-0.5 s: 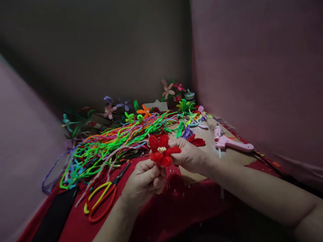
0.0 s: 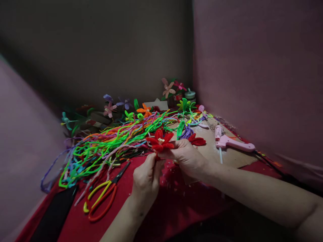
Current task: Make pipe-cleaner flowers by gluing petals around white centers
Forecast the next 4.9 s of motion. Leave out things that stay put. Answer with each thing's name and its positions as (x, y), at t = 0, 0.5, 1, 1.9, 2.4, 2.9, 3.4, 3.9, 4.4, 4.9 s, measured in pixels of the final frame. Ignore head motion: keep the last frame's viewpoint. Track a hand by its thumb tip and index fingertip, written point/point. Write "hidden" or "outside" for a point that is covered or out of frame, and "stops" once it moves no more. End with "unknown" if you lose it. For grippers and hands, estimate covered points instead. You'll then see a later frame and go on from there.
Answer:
red pipe-cleaner flower with white center: (161, 142) (157, 142) (159, 138) (159, 132) (172, 125) (169, 131) (168, 134) (167, 134) (160, 142) (157, 144)
left hand: (162, 161)/(164, 162) (158, 159)/(159, 166) (160, 158)/(162, 157) (160, 151)/(161, 153) (167, 146)/(170, 153) (167, 148)/(162, 139) (162, 149)/(162, 147) (160, 149)/(157, 143) (154, 149)/(161, 149) (153, 149)/(161, 149)
right hand: (161, 153)/(158, 150) (158, 155)/(152, 152) (159, 152)/(159, 147) (156, 144)/(155, 142) (168, 138)/(163, 137) (163, 140)/(162, 140) (161, 144)/(161, 145) (163, 144)/(161, 145) (158, 152)/(163, 162) (155, 161)/(155, 163)

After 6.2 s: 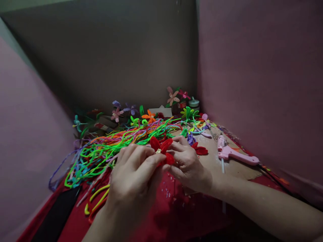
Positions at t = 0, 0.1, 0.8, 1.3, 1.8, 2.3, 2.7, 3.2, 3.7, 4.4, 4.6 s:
red pipe-cleaner flower with white center: (160, 151) (161, 151) (170, 137) (168, 138) (168, 139) (167, 142) (167, 146) (163, 146) (163, 146) (160, 145) (160, 144)
small yellowish thread spool: hidden hidden (177, 159) (176, 157) (176, 157) (176, 160) (175, 161) (174, 162) (172, 164) stops
left hand: (165, 165)/(167, 159) (168, 165)/(171, 161) (154, 153)/(153, 153) (151, 153)/(151, 156) (151, 161)/(149, 162) (162, 161)/(158, 152) (163, 159)/(166, 156) (162, 157)/(160, 157) (161, 157)/(162, 160) (160, 159)/(162, 159) (160, 157)/(160, 163)
right hand: (164, 162)/(164, 167) (163, 164)/(165, 169) (167, 146)/(165, 144) (168, 146)/(166, 145) (167, 148)/(165, 146) (165, 150)/(163, 146) (163, 154)/(159, 151) (162, 154)/(160, 157) (163, 157)/(162, 153) (162, 158)/(157, 153) (161, 157)/(156, 154)

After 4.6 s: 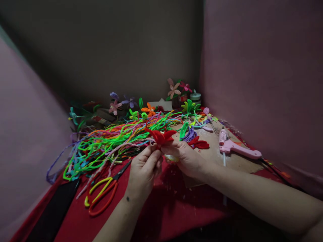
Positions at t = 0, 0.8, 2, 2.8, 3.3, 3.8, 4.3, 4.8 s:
left hand: (161, 150)/(161, 156) (161, 154)/(163, 159) (165, 157)/(163, 147) (166, 151)/(165, 158) (163, 151)/(161, 159) (162, 153)/(164, 158) (165, 154)/(166, 163) (162, 154)/(165, 155)

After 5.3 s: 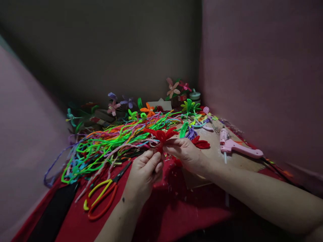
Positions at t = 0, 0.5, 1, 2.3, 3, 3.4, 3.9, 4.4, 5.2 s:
red pipe-cleaner flower with white center: (162, 136) (164, 136) (164, 135) (167, 138) (166, 142) (164, 143) (165, 141) (164, 147) (163, 152)
left hand: (163, 153)/(161, 159) (163, 158)/(164, 164) (163, 153)/(164, 160) (168, 153)/(170, 155) unknown
right hand: (164, 148)/(159, 147) (164, 153)/(160, 152) (164, 154)/(156, 150) (165, 148)/(154, 150) (167, 152)/(168, 163) (170, 156)/(168, 167) (165, 154)/(164, 159) (172, 160)/(164, 167) (168, 163)/(173, 176)

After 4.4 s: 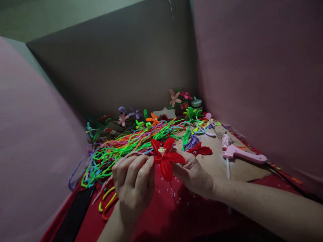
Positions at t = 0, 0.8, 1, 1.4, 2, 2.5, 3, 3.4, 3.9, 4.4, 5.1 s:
red pipe-cleaner flower with white center: (164, 154) (161, 158) (161, 160) (161, 160) (161, 161) (170, 142) (173, 142) (167, 141) (168, 143) (164, 143) (170, 143)
left hand: (151, 164)/(156, 160) (161, 174)/(154, 151) (165, 179)/(152, 145) (165, 179)/(150, 147) (153, 180)/(150, 151) (171, 162)/(171, 152) (164, 155)/(170, 156) (168, 151)/(168, 158) (167, 154)/(168, 160) (164, 154)/(169, 161) (170, 155)/(170, 160)
right hand: (168, 165)/(163, 172) (165, 167)/(171, 179) (165, 169)/(171, 180) (165, 170)/(171, 180) (165, 167)/(171, 179) (168, 148)/(165, 147) unknown

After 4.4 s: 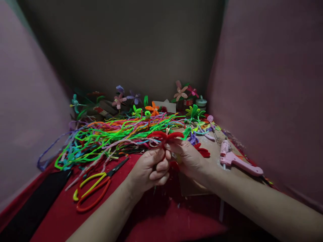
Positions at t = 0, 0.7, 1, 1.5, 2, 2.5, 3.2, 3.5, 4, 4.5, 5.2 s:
red pipe-cleaner flower with white center: (167, 136) (172, 139) (171, 138) (172, 141) (173, 147) (175, 143) (173, 142) (176, 134) (173, 140) stops
left hand: (166, 149)/(169, 158) (170, 151)/(168, 156) (170, 152)/(168, 159) (171, 157)/(173, 164) (158, 151)/(149, 169) (153, 162)/(169, 178) (181, 168)/(176, 175) (172, 156)/(168, 146) (166, 155)/(170, 159) (171, 151)/(173, 153) (170, 151)/(168, 159)
right hand: (166, 145)/(165, 145) (167, 148)/(167, 146) (169, 146)/(167, 147) (168, 151)/(166, 153) (171, 156)/(165, 146) (175, 150)/(174, 156) (173, 148)/(173, 154) (175, 140)/(170, 139) (170, 145)/(167, 144) (168, 150)/(164, 147) (170, 147)/(167, 148)

